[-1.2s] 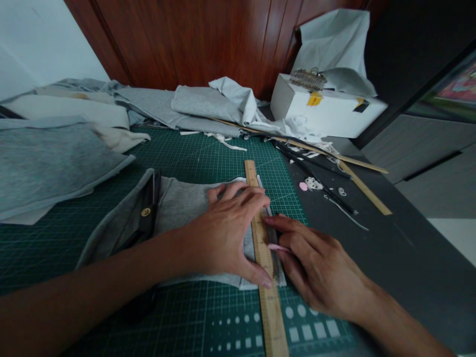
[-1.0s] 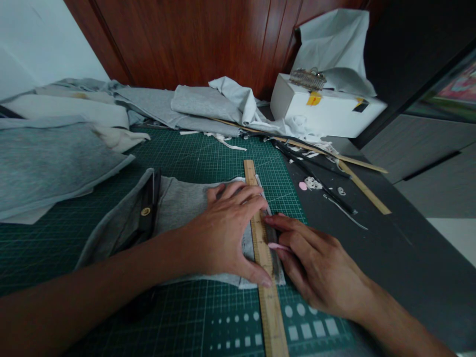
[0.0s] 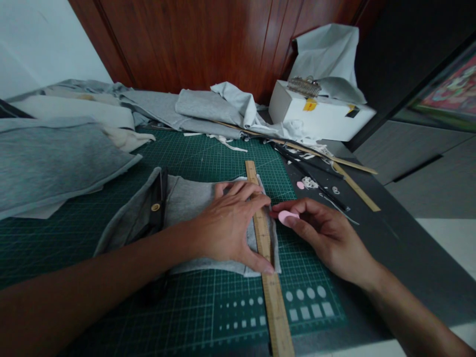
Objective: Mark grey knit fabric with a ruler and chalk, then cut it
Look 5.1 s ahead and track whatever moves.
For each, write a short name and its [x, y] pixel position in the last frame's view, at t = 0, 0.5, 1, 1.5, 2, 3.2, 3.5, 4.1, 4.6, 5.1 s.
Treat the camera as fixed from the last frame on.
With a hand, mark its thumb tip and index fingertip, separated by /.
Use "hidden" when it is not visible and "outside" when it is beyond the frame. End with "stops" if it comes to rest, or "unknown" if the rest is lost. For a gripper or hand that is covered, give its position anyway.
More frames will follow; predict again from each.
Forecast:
larger pink tailor's chalk: [288, 216] [243, 214] [277, 236] [276, 225] [272, 220] hidden hidden hidden hidden [285, 231]
left hand: [274, 270]/[273, 208] [264, 248]/[270, 214] [274, 271]/[272, 210] [276, 272]/[271, 212] [276, 270]/[271, 211] [278, 275]/[266, 212] [276, 278]/[267, 211] [274, 279]/[270, 208] [277, 273]/[270, 208] [274, 279]/[271, 208]
right hand: [284, 216]/[286, 223] [246, 212]/[246, 229] [269, 231]/[277, 240] [265, 219]/[275, 230] [263, 215]/[273, 224] [265, 226]/[265, 226] [268, 231]/[269, 234] [275, 255]/[279, 267] [278, 270]/[286, 287] [272, 227]/[286, 241]

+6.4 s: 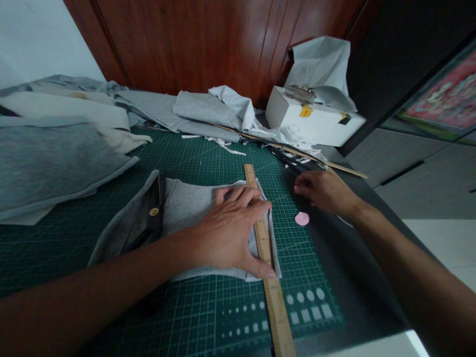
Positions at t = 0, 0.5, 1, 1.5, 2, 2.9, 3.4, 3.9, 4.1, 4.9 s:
smaller pink tailor's chalk: [297, 189] [257, 247] [276, 223] [274, 215] hidden hidden hidden hidden hidden hidden
left hand: [273, 282]/[274, 210] [270, 283]/[273, 217] [274, 280]/[275, 212] [274, 282]/[273, 215] [271, 282]/[271, 212] [273, 280]/[268, 209] [280, 274]/[269, 211] [273, 281]/[271, 208] stops
right hand: [295, 188]/[295, 191] [262, 250]/[263, 252] [276, 227]/[270, 227] [271, 219]/[265, 219] [268, 213]/[267, 218] [268, 211]/[265, 216] [269, 221]/[268, 225] [274, 245]/[274, 259] [275, 256]/[277, 272] [282, 284]/[284, 302]

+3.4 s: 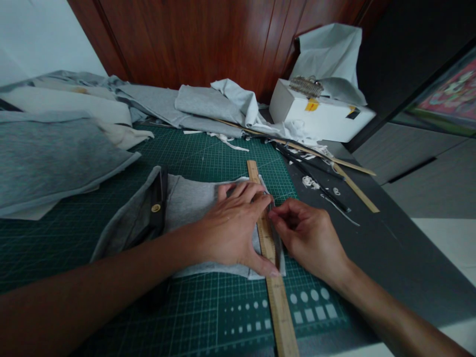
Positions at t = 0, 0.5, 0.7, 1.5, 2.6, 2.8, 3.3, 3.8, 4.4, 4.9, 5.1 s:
left hand: [283, 273]/[273, 208] [276, 279]/[275, 205] [276, 279]/[275, 207] [276, 279]/[277, 205] [281, 276]/[276, 207] [284, 276]/[276, 208] [279, 275]/[276, 207] [274, 278]/[275, 205] [280, 277]/[275, 204] [234, 270]/[243, 205] [176, 242]/[182, 203]
right hand: [273, 218]/[271, 222] [278, 243]/[278, 257] [278, 255]/[280, 270] [286, 283]/[287, 301] [274, 224]/[272, 228] [275, 222]/[273, 229] [279, 249]/[279, 260] [288, 289]/[284, 299] [300, 283]/[296, 289] [311, 258]/[310, 274] [290, 271]/[291, 273]

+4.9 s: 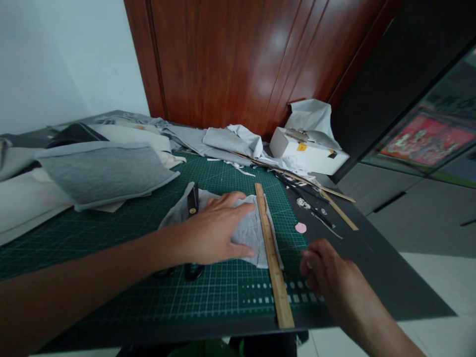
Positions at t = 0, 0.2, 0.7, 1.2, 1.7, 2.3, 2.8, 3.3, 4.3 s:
wooden ruler: [270, 246] [270, 246] [272, 232] [276, 231] [289, 213] [232, 192] [229, 195] [195, 207] [230, 244]
grey knit fabric piece: [227, 228] [227, 228] [227, 228] [227, 228] [227, 228] [227, 228] [220, 239] [224, 233] [234, 277]
black tailor's scissors: [193, 212] [193, 212] [193, 230] [194, 220] [195, 219] [190, 218] [199, 216] [206, 210] [174, 209]
left hand: [251, 253]/[256, 210] [210, 233]/[213, 207] [208, 259]/[213, 234] [217, 258]/[210, 239] [211, 249]/[212, 235] [199, 239]/[212, 207] [194, 228]/[212, 202] [203, 216]/[210, 219] [166, 214]/[195, 198]
right hand: [303, 248]/[304, 264] [289, 253]/[291, 260] [291, 276]/[297, 289] [291, 263]/[300, 281] [295, 242]/[304, 262] [231, 220]/[235, 235] [242, 234]/[250, 249] [233, 264]/[245, 272] [274, 307]/[280, 321]

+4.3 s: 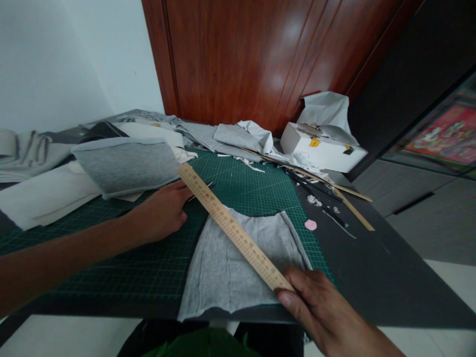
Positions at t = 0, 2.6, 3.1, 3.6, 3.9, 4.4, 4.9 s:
wooden ruler: [238, 235] hidden [213, 202] [271, 177] [284, 195] [286, 188] [275, 202]
grey knit fabric piece: [242, 266] [249, 263] [245, 240] [246, 251] [246, 241] [248, 244] [248, 249]
black tailor's scissors: [186, 200] [169, 209] stops
left hand: [179, 204]/[206, 190] [233, 279]/[235, 239] unknown

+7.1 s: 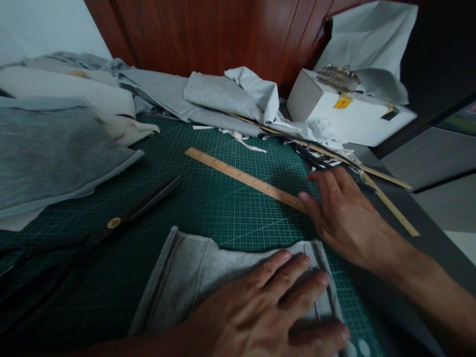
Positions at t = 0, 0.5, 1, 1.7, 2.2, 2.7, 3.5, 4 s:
grey knit fabric piece: [227, 288] [227, 288] [206, 282] [223, 280] [224, 286] stops
left hand: [306, 356]/[343, 327] outside/[340, 331] [307, 351]/[331, 325] outside/[339, 328] outside/[341, 336] [308, 343]/[308, 322] [303, 341]/[320, 299] outside/[339, 325]
right hand: [298, 197]/[298, 187] [250, 240]/[241, 236] [226, 270]/[229, 277] [235, 252]/[252, 248] [200, 247]/[202, 228] [304, 304]/[300, 264] [336, 306]/[324, 287] [301, 249]/[286, 241]

